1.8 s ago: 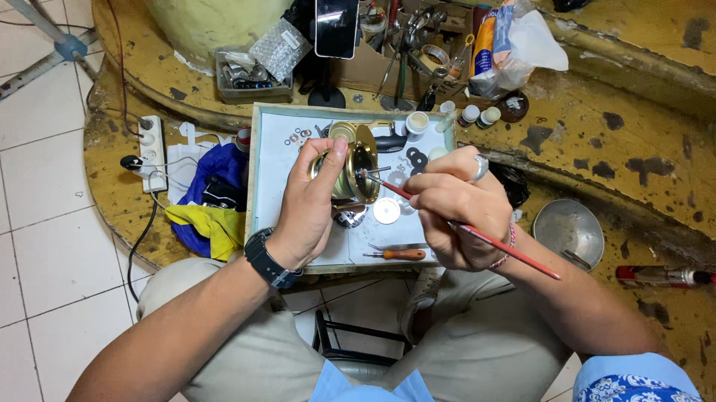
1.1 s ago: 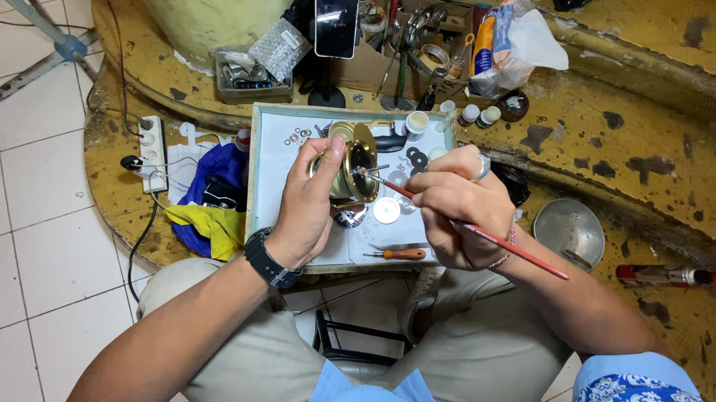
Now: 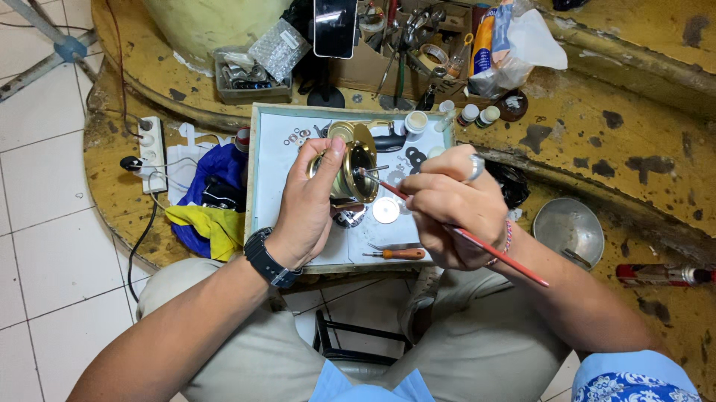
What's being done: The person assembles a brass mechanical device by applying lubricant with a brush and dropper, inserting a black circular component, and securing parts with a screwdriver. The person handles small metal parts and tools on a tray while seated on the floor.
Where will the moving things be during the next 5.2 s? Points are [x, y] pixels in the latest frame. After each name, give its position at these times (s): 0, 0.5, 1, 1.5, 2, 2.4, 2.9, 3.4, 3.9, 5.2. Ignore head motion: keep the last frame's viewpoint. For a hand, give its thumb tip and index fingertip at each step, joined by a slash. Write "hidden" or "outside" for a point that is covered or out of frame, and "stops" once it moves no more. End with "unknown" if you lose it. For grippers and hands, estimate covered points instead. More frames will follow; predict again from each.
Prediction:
brass fishing reel body: [347, 169] [348, 165] [342, 167] [342, 169] [322, 150] [276, 148] [240, 170] [237, 171] [253, 176] [340, 202]
red-handled brush: [456, 229] [476, 224] [500, 199] [492, 202] [519, 88] [439, 148] [427, 129] [422, 126] stops
black circular side plate: [348, 216] [348, 216] [348, 216] [348, 216] [348, 216] [348, 216] [348, 216] [340, 218] [337, 213] [397, 181]
left hand: [335, 138]/[341, 147] [325, 134]/[342, 148] [330, 148]/[358, 161] [333, 148]/[364, 157] [287, 133]/[344, 128] [208, 143]/[293, 127] [239, 178]/[242, 150] [267, 187]/[244, 158] [281, 200]/[244, 151] [363, 234]/[348, 174]
right hand: [416, 214]/[408, 207] [432, 212]/[419, 205] [454, 190]/[440, 189] [444, 194]/[427, 192] [486, 75]/[477, 77] [441, 148]/[436, 130] [434, 141]/[434, 129] [346, 237]/[348, 198] [343, 229]/[339, 188] [438, 185]/[382, 149]

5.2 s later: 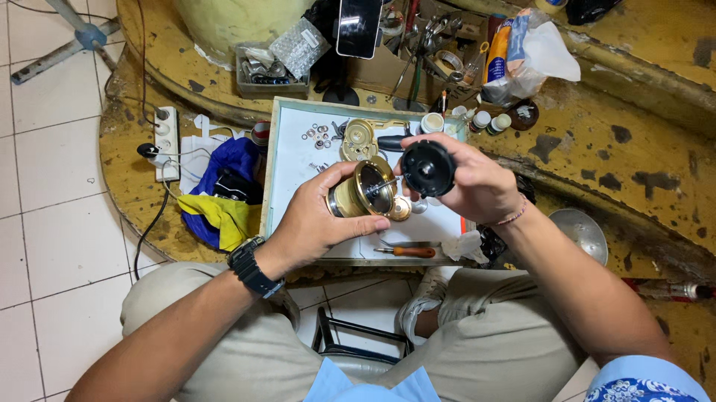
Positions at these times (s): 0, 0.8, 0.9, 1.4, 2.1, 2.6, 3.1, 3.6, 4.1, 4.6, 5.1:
brass fishing reel body: [362, 191] [364, 200] [365, 201] [365, 208] [371, 194] [364, 184] [366, 180] [367, 181] [371, 175] [376, 167] [374, 168]
black circular side plate: [427, 169] [404, 192] [404, 195] [403, 203] [394, 199] [384, 191] [386, 186] [385, 188] [386, 184] [383, 181] [380, 181]
left hand: [385, 223]/[372, 165] [392, 236]/[388, 172] [393, 240]/[389, 172] [393, 247]/[399, 180] [386, 224]/[389, 170] [375, 197]/[378, 155] [374, 202]/[378, 154] [379, 211]/[382, 156] [369, 194]/[378, 151] [358, 183]/[371, 144] [356, 185]/[366, 144]
right hand: [460, 179]/[405, 143] [401, 223]/[397, 162] [398, 230]/[394, 168] [400, 241]/[388, 172] [392, 236]/[388, 171] [380, 221]/[378, 161] [381, 216]/[375, 161] [383, 219]/[376, 163] [380, 215]/[377, 157] [375, 216]/[403, 155] [365, 218]/[401, 153]

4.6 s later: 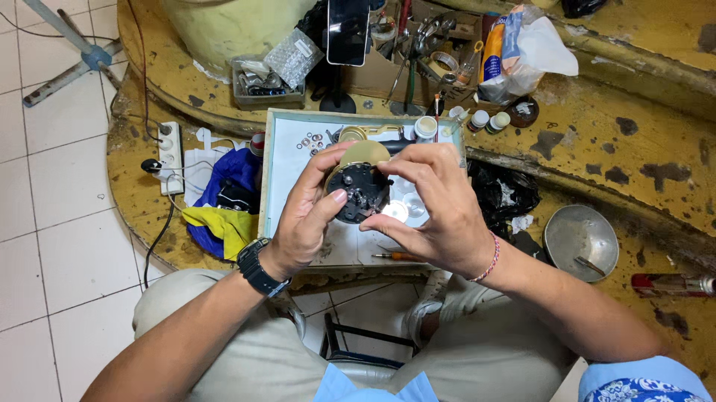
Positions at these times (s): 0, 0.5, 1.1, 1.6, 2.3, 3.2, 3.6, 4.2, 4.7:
brass fishing reel body: [359, 176] [358, 177] [357, 181] [357, 185] [357, 175] [359, 173] [354, 167] [344, 137] [344, 134]
black circular side plate: [358, 192] [356, 192] [356, 197] [357, 201] [353, 188] [355, 184] [351, 167] [342, 125] [343, 122]
left hand: [341, 193]/[354, 154] [340, 195]/[349, 154] [340, 202]/[353, 161] [341, 209]/[355, 168] [326, 188]/[336, 152] [342, 196]/[344, 150] [343, 180]/[346, 139] [341, 135]/[340, 111] [338, 132]/[334, 106]
right hand: [360, 225]/[385, 164] [352, 226]/[382, 162] [355, 228]/[378, 171] [357, 232]/[376, 175] [388, 198]/[390, 153] [388, 185]/[388, 163] [393, 160]/[390, 145] [388, 303]/[353, 270] [353, 282]/[325, 267]

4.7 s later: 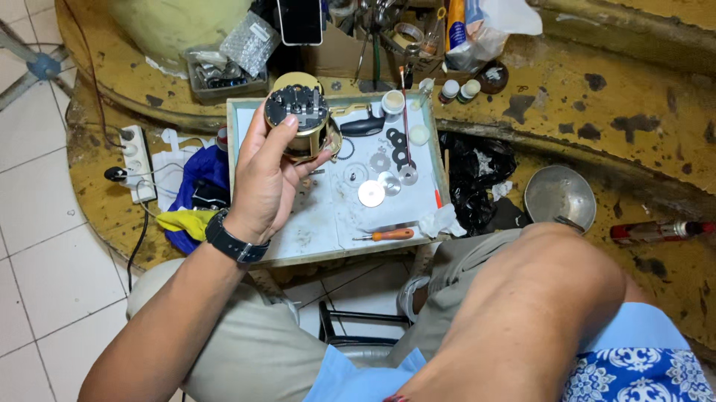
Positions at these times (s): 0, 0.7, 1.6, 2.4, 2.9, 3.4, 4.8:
brass fishing reel body: [300, 121] [275, 111] [255, 131] [225, 143] [236, 141] [233, 138] [239, 125]
black circular side plate: [296, 108] [269, 88] [243, 104] [214, 128] [227, 127] [226, 127] [237, 130]
left hand: [292, 119]/[286, 92] [251, 92]/[231, 89] [206, 109]/[267, 103] [179, 129]/[234, 130] [196, 129]/[243, 131] [195, 128]/[239, 126] [192, 137]/[224, 98]
right hand: [308, 273]/[275, 261] [374, 142]/[395, 145] [430, 152]/[442, 154] [393, 166]/[392, 165] [363, 243]/[365, 236] [357, 235]/[361, 234] [329, 219]/[330, 220]

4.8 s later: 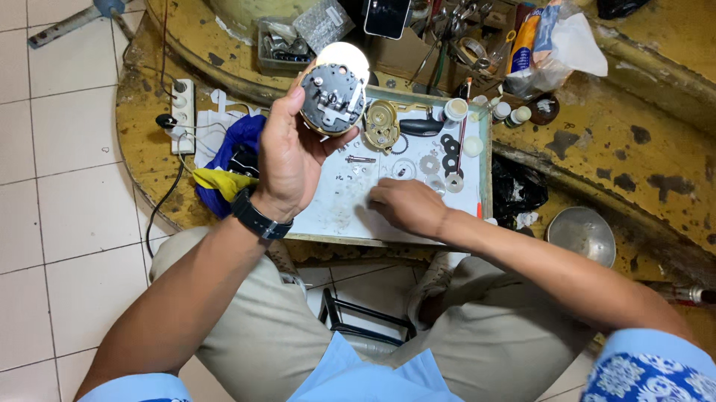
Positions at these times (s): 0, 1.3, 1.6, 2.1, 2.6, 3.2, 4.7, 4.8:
brass fishing reel body: [336, 93] [348, 100] [364, 113] [384, 138] [394, 141] [398, 141] [391, 138] [389, 138]
black circular side plate: [332, 97] [345, 108] [359, 120] [384, 146] [398, 148] [405, 149] [387, 142] [384, 140]
tiny metal screw: hidden [394, 127] [413, 115] [403, 124] [405, 123] [408, 125] hidden hidden
left hand: [297, 93]/[324, 65] [323, 109]/[338, 74] [352, 129]/[354, 81] [377, 145]/[387, 104] [393, 146]/[406, 104] [400, 150]/[412, 112] [382, 133]/[388, 115] [381, 131]/[389, 113]
right hand: [372, 205]/[372, 207] [397, 126]/[402, 130] [415, 115]/[416, 108] [403, 123]/[406, 117] [406, 121]/[410, 117] [410, 127]/[416, 115] [417, 160]/[406, 155] [421, 154]/[410, 131]

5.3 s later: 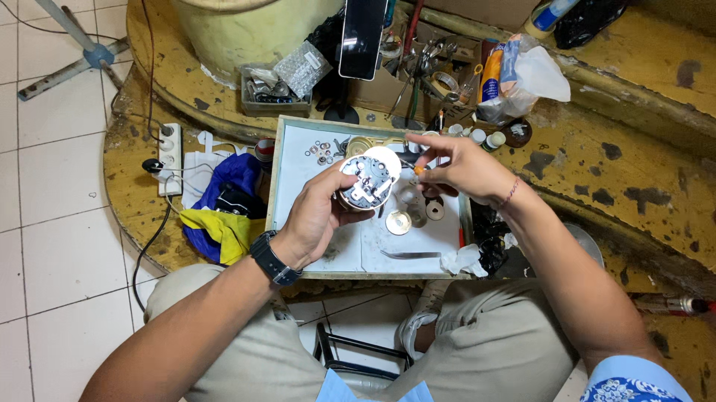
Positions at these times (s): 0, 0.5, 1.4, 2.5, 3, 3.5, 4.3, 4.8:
brass fishing reel body: [368, 180] [383, 190] [390, 195] [359, 177] [342, 171] stops
black circular side plate: [365, 182] [380, 190] [388, 194] [368, 181] [360, 177] stops
orange-handled screwdriver: [423, 171] [441, 117] [422, 134] [406, 156] [398, 175] [400, 184] stops
left hand: [357, 177]/[365, 158] [369, 184]/[383, 175] [378, 187]/[395, 175] [365, 183]/[369, 149] [357, 188]/[366, 152] [355, 194]/[364, 159] stops
right hand: [424, 176]/[408, 138] [437, 123]/[454, 85] [427, 139]/[443, 100] [412, 162]/[411, 151] [403, 177]/[398, 174] [393, 187]/[396, 170] [391, 183]/[400, 180] [390, 193]/[402, 172]

